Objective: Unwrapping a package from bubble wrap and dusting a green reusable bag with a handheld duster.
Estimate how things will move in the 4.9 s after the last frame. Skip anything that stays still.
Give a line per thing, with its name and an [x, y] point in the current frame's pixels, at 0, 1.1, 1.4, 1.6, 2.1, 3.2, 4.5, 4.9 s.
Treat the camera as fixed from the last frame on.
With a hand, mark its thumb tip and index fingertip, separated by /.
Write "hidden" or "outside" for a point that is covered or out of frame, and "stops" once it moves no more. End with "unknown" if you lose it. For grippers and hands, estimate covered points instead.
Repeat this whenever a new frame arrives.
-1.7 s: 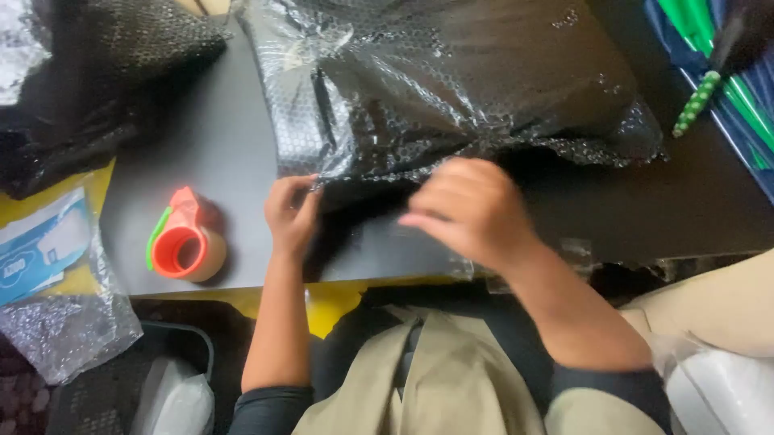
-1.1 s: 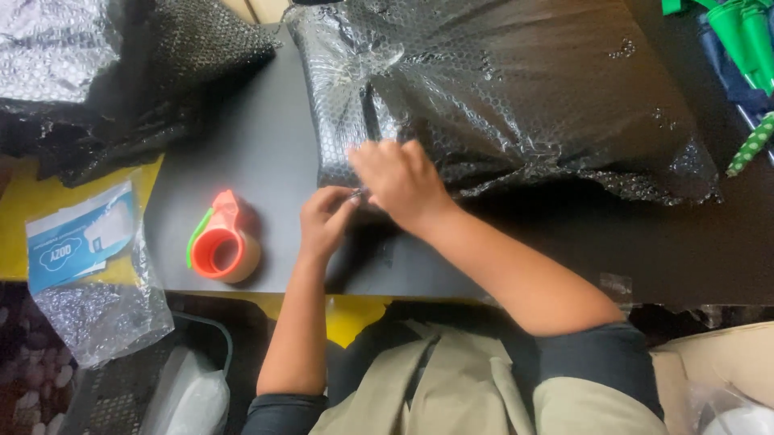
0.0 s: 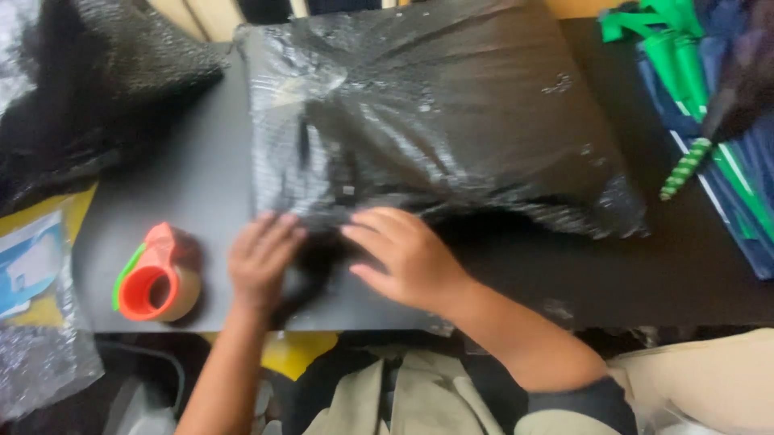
black bubble-wrapped package: [423, 111] [398, 120] [407, 123] [407, 121] [410, 120] [403, 127] [391, 121] [397, 124]
clear tape strip: [556, 314] [556, 314] [556, 314] [556, 314] [556, 314] [553, 326] [514, 223] [526, 207]
left hand: [295, 238]/[304, 232] [477, 259]/[476, 256] [505, 251]/[500, 252] [500, 244]/[496, 245] [499, 229]/[503, 215] [487, 241]/[509, 228] [493, 238]/[486, 235] [489, 239]/[485, 236]
right hand: [354, 267]/[345, 231] [510, 274]/[519, 240] [500, 292]/[513, 245] [507, 263]/[517, 255] [517, 234]/[529, 234] [563, 342]/[561, 338] [511, 236]/[531, 244] [518, 235]/[511, 215]

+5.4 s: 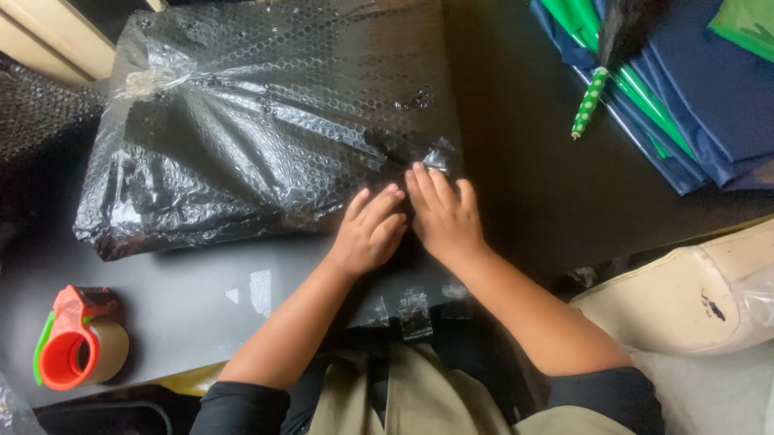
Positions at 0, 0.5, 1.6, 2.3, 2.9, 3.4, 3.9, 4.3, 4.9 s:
black bubble-wrapped package: [278, 123] [289, 119] [368, 215] [306, 171] [315, 171] [310, 163] [315, 167] [317, 174] [323, 176]
blue bag handle: hidden hidden hidden [352, 329] [371, 310] [311, 389] [311, 389] [311, 389] [321, 233]
clear tape strip: [438, 160] [422, 182] hidden hidden hidden hidden hidden hidden hidden
left hand: [407, 225]/[404, 217] [369, 247]/[364, 242] [1, 357]/[94, 291] [189, 310]/[113, 280] [312, 247]/[314, 240] [266, 228]/[269, 225] [241, 210]/[244, 195] [273, 264]/[252, 201] [248, 208]/[256, 200]
right hand: [419, 209]/[407, 174] [456, 141]/[462, 140] [509, 380]/[507, 362] [398, 316]/[385, 289] [412, 260]/[397, 259] [377, 172]/[375, 164] [421, 240]/[423, 177] [510, 229]/[509, 222] [362, 227]/[369, 230]

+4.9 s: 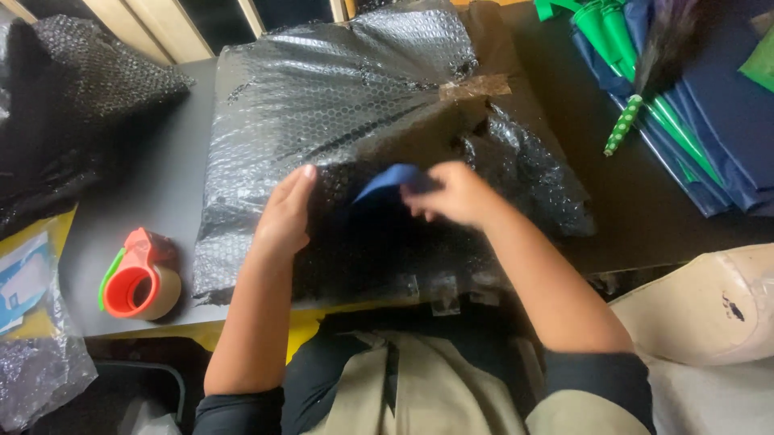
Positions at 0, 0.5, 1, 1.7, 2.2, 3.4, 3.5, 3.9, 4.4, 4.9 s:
black bubble-wrapped package: [377, 155] [379, 148] [383, 153] [380, 153] [381, 151] [380, 140] [381, 141] [384, 134] stops
left hand: [312, 172]/[314, 170] [326, 189]/[339, 186] [355, 216]/[366, 220] [378, 238]/[378, 232] [376, 229]/[374, 217] [366, 223]/[368, 209] [364, 216]/[368, 203] [351, 179]/[353, 176] [343, 176]/[362, 181] [342, 173]/[359, 182]
right hand: [409, 201]/[414, 205] [403, 157]/[410, 162] [375, 187]/[401, 185] [472, 216]/[465, 221] [427, 238]/[415, 229] [435, 177]/[433, 179] [435, 178]/[435, 173] [429, 191]/[440, 167] [473, 206]/[480, 198] [488, 289]/[492, 295]

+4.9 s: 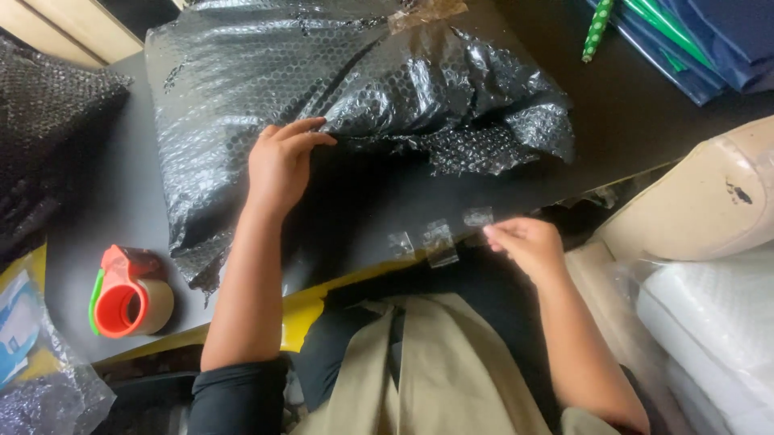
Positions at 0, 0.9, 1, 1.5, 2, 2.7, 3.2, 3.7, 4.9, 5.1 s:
black bubble-wrapped package: [339, 87] [341, 90] [341, 87] [348, 89] [342, 88] [369, 95] [370, 94] [360, 85] [356, 81] [355, 79]
clear tape strip: [479, 225] [362, 130] [362, 130] [348, 122] hidden hidden hidden hidden hidden hidden
left hand: [309, 139]/[330, 144] [311, 139]/[331, 142] [311, 140]/[331, 142] [316, 142]/[334, 141] [200, 209]/[189, 186] [259, 291]/[243, 270] [301, 273]/[302, 243] [280, 239]/[290, 216] [250, 212]/[252, 209] [264, 223]/[245, 207]
right hand: [487, 228]/[492, 233] [370, 139]/[381, 134] [376, 140]/[389, 137] [379, 141]/[362, 115] [353, 183]/[344, 157] [331, 238]/[304, 240] [345, 258]/[335, 264] [306, 223]/[302, 221] [276, 212]/[274, 198] [262, 210]/[275, 210]

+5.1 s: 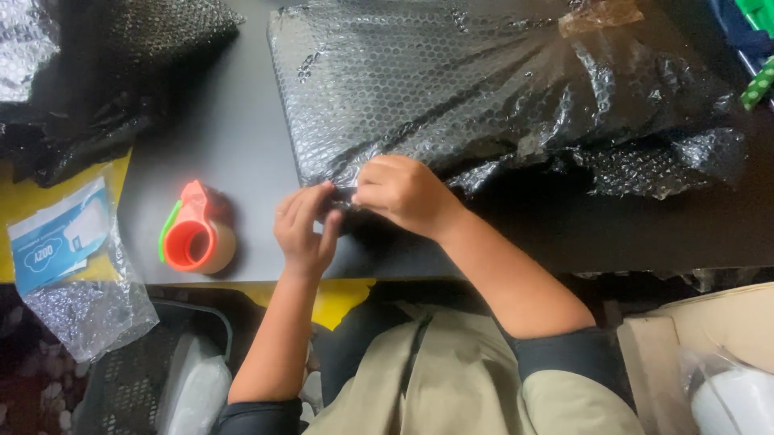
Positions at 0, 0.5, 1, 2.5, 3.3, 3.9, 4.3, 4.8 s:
black bubble-wrapped package: [484, 91] [486, 89] [485, 95] [479, 100] [488, 92] [488, 87] [492, 85] [441, 82]
clear tape strip: hidden hidden hidden [493, 278] [347, 188] [343, 181] hidden hidden
left hand: [344, 208]/[330, 187] [325, 190]/[328, 195] [325, 192]/[329, 192] [326, 184]/[322, 180] [329, 185]/[326, 184] [332, 185]/[330, 187] [345, 204]/[327, 192] [278, 181]/[270, 147]
right hand: [348, 196]/[360, 200] [355, 201]/[352, 163] [460, 185]/[461, 166] [498, 293]/[502, 300] [358, 195]/[375, 199] [354, 198]/[345, 185] [360, 195]/[346, 169] [617, 227]/[626, 208]

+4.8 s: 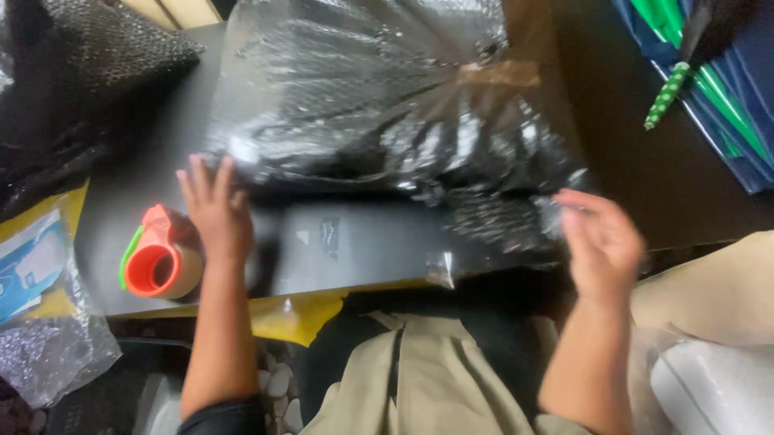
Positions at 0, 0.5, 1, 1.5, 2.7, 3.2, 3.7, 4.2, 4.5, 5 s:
black bubble-wrapped package: [393, 94] [397, 101] [390, 98] [397, 92] [393, 92] [397, 93] [394, 94] [385, 99] [383, 99] [377, 93]
clear tape strip: [440, 268] [440, 268] [440, 268] [440, 268] [440, 268] [440, 268] [440, 268] [435, 268] [427, 271] [481, 217]
left hand: [244, 198]/[234, 164] [313, 191]/[262, 137] [464, 217]/[474, 208] [486, 215]/[491, 209] [474, 203]/[481, 202] [478, 187]/[483, 174] [462, 154]/[461, 147] [463, 156]/[462, 148] [467, 153]/[463, 147] [469, 149]/[461, 143]
right hand: [558, 214]/[564, 197] [557, 243]/[586, 221] [545, 238]/[558, 219] [488, 215]/[486, 193] [483, 221]/[498, 207] [502, 180]/[510, 186] [497, 207]/[516, 204] [438, 259]/[442, 259] [424, 271]/[426, 270] [473, 226]/[491, 213]

